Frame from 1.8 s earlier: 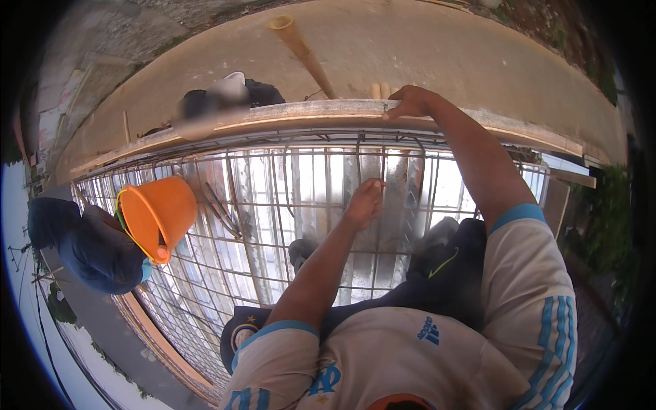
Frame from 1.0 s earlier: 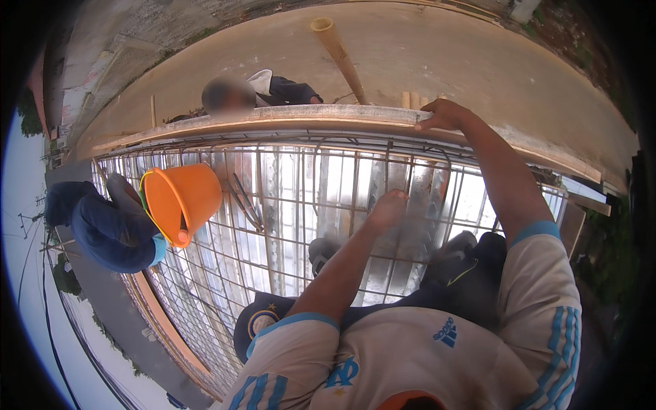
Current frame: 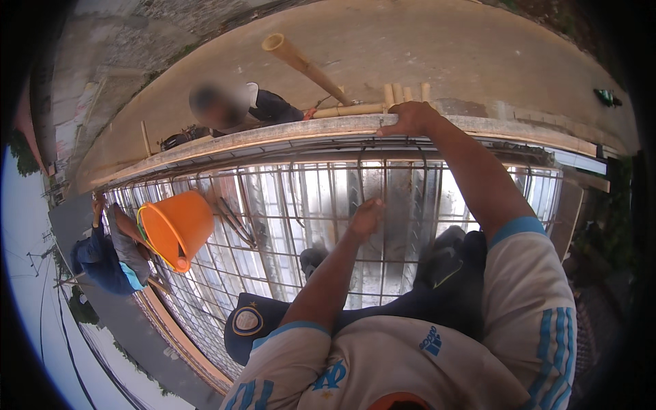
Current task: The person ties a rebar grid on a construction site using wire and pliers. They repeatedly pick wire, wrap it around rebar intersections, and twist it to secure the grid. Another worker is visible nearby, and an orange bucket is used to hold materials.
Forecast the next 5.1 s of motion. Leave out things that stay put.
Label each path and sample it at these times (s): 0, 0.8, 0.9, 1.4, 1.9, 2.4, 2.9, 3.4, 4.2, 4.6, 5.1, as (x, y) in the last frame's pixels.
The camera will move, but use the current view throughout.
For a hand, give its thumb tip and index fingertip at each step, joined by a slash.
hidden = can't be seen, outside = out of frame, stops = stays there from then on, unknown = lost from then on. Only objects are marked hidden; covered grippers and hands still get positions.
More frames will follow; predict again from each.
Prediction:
small lighter: hidden hidden hidden hidden hidden hidden (201, 177) (226, 123) (233, 108) hidden hidden
left hand: (380, 200)/(383, 207) (386, 198)/(389, 205) (385, 200)/(387, 206) (222, 154)/(229, 157) (180, 210)/(177, 205) (184, 207)/(180, 206) (204, 189)/(192, 178) (265, 183)/(240, 178) (270, 189)/(250, 170) (263, 188)/(247, 173) (258, 186)/(251, 177)
right hand: (382, 136)/(395, 114) (385, 132)/(396, 110) (384, 131)/(394, 110) (404, 120)/(415, 92) (429, 103)/(431, 76) (410, 128)/(406, 103) (196, 169)/(209, 177) (223, 126)/(230, 122) (226, 104)/(237, 98) (233, 126)/(242, 121) (406, 143)/(418, 147)

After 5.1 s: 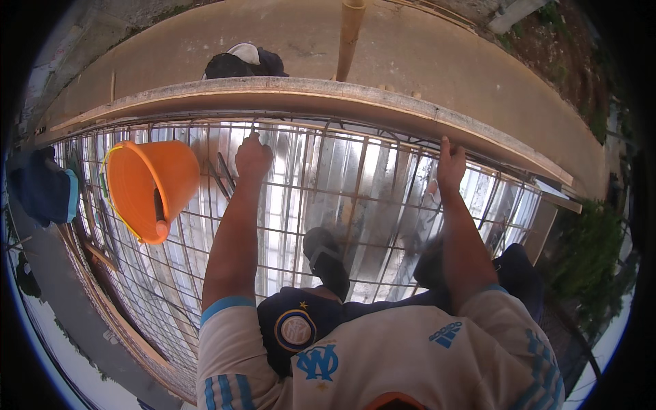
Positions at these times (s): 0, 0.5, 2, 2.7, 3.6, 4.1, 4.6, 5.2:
thin tie wire: hidden hidden (392, 179) (403, 197) (402, 185) stops
left hand: (270, 146)/(260, 135) (363, 140)/(363, 134) (400, 170)/(396, 166) (410, 178)/(404, 178) (407, 207)/(405, 202) (406, 211)/(400, 212) (408, 207)/(403, 208) (407, 207)/(403, 206)
right hand: (445, 138)/(447, 146) (415, 149)/(407, 153) (401, 184)/(393, 196) (400, 221)/(398, 232) (400, 211)/(402, 215) (399, 215)/(402, 218) (401, 209)/(402, 214) (405, 218)/(406, 218)

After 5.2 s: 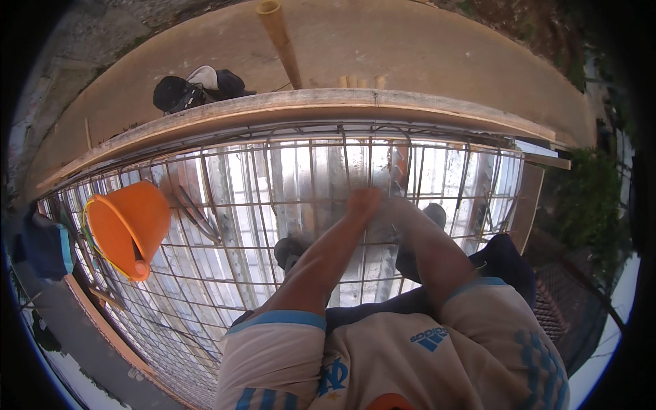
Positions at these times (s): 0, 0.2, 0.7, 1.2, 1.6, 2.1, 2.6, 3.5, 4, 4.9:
thin tie wire: (371, 178) (380, 195) (368, 192) (363, 194) (368, 190) (362, 171) (362, 159) (369, 207) (370, 198) (382, 204)
left hand: (376, 198)/(372, 198) (375, 199)/(373, 199) (366, 202)/(364, 201) (366, 201)/(363, 199) (368, 199)/(363, 191) (367, 160)/(367, 162) (366, 162)/(366, 163) (371, 207)/(364, 213) (364, 214)/(360, 216) (363, 216)/(361, 214)
right hand: (378, 209)/(381, 208) (388, 198)/(393, 200) (372, 199)/(375, 195) (364, 207)/(365, 197) (366, 197)/(367, 191) (361, 193)/(362, 188) (358, 191)/(358, 186) (372, 230)/(359, 217) (387, 199)/(386, 201) (415, 230)/(412, 220)

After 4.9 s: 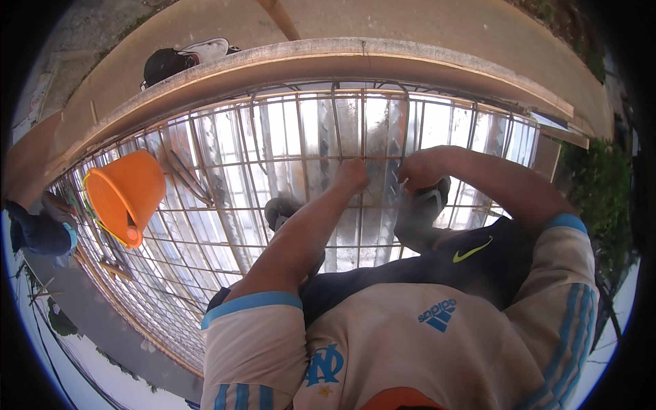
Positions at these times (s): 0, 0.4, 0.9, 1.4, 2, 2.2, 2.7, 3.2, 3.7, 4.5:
thin tie wire: (379, 164) (366, 164) (365, 164) (362, 162) (368, 133) (377, 124) (363, 74) (360, 43) (362, 43) (353, 56)
left hand: (359, 176)/(358, 174) (362, 189)/(360, 187) (364, 188)/(361, 191) (356, 187)/(353, 190) (368, 141)/(366, 141) (381, 134)/(380, 129) (373, 105)/(368, 103) (358, 61)/(348, 37) (356, 58)/(347, 38) (356, 56)/(336, 33)
right hand: (412, 193)/(411, 182) (372, 167)/(373, 155) (369, 165)/(371, 162) (372, 168)/(375, 163) (387, 135)/(388, 131) (392, 122)/(394, 120) (394, 50)/(396, 48) (366, 31)/(369, 29) (375, 35)/(376, 34) (374, 58)/(370, 61)

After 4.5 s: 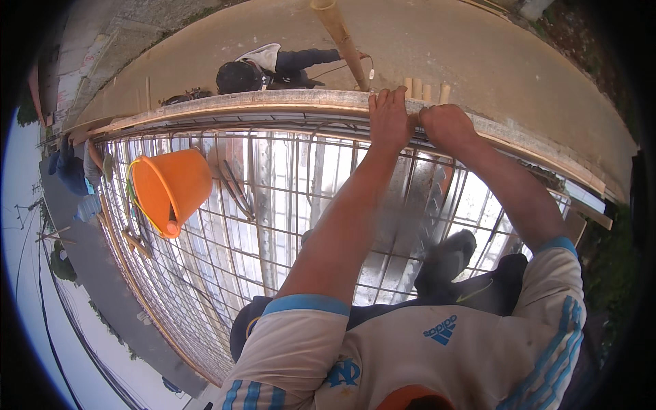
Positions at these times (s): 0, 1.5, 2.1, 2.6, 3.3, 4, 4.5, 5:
long metal pliers: (236, 192) (232, 179) (232, 181) (232, 182) (231, 188) (309, 204) (323, 183) (359, 173)
left hand: (420, 116)/(406, 90) (255, 183)/(255, 178) (261, 181)/(260, 177) (251, 189)/(249, 185) (257, 193)/(245, 193) (330, 205)/(329, 188) (309, 190)/(308, 182) (304, 208)/(305, 211)
right hand: (436, 125)/(432, 125) (458, 135)/(462, 135) (418, 140)/(424, 140) (401, 129)/(419, 123) (403, 163)/(407, 155) (334, 200)/(329, 182) (359, 177)/(360, 171) (394, 183)/(392, 177)

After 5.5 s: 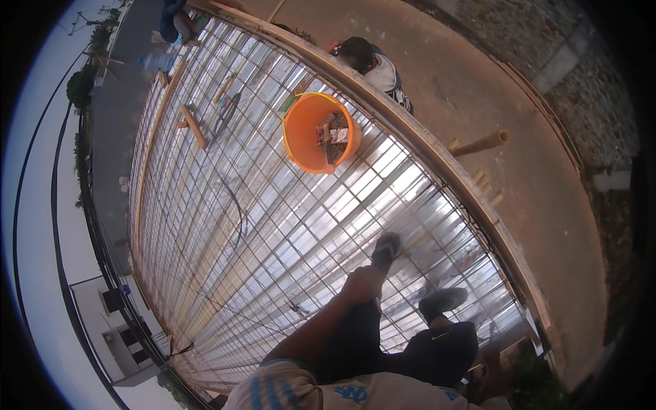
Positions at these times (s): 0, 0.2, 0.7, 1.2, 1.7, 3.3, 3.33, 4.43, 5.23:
orange plastic bucket: (321, 132) (321, 132) (321, 132) (321, 132) (321, 132) (310, 125) (308, 125) (189, 103) (191, 114)
long metal pliers: (470, 323) (475, 366) (452, 336) (452, 296) (403, 221) (316, 174) (319, 175) hidden hidden
left hand: (385, 283)/(381, 277) (372, 324)/(368, 304) (370, 313)/(366, 297) (363, 303)/(361, 298) (361, 295)/(360, 292) (305, 143)/(307, 150) (303, 141)/(306, 148) (174, 111)/(175, 114) (182, 128)/(181, 131)
right hand: (487, 345)/(490, 345) (474, 364)/(478, 364) (445, 353)/(453, 351) (448, 318)/(455, 316) (395, 255)/(398, 253) (301, 195)/(307, 197) (304, 193)/(312, 196) (258, 186)/(274, 178) (251, 166)/(265, 157)

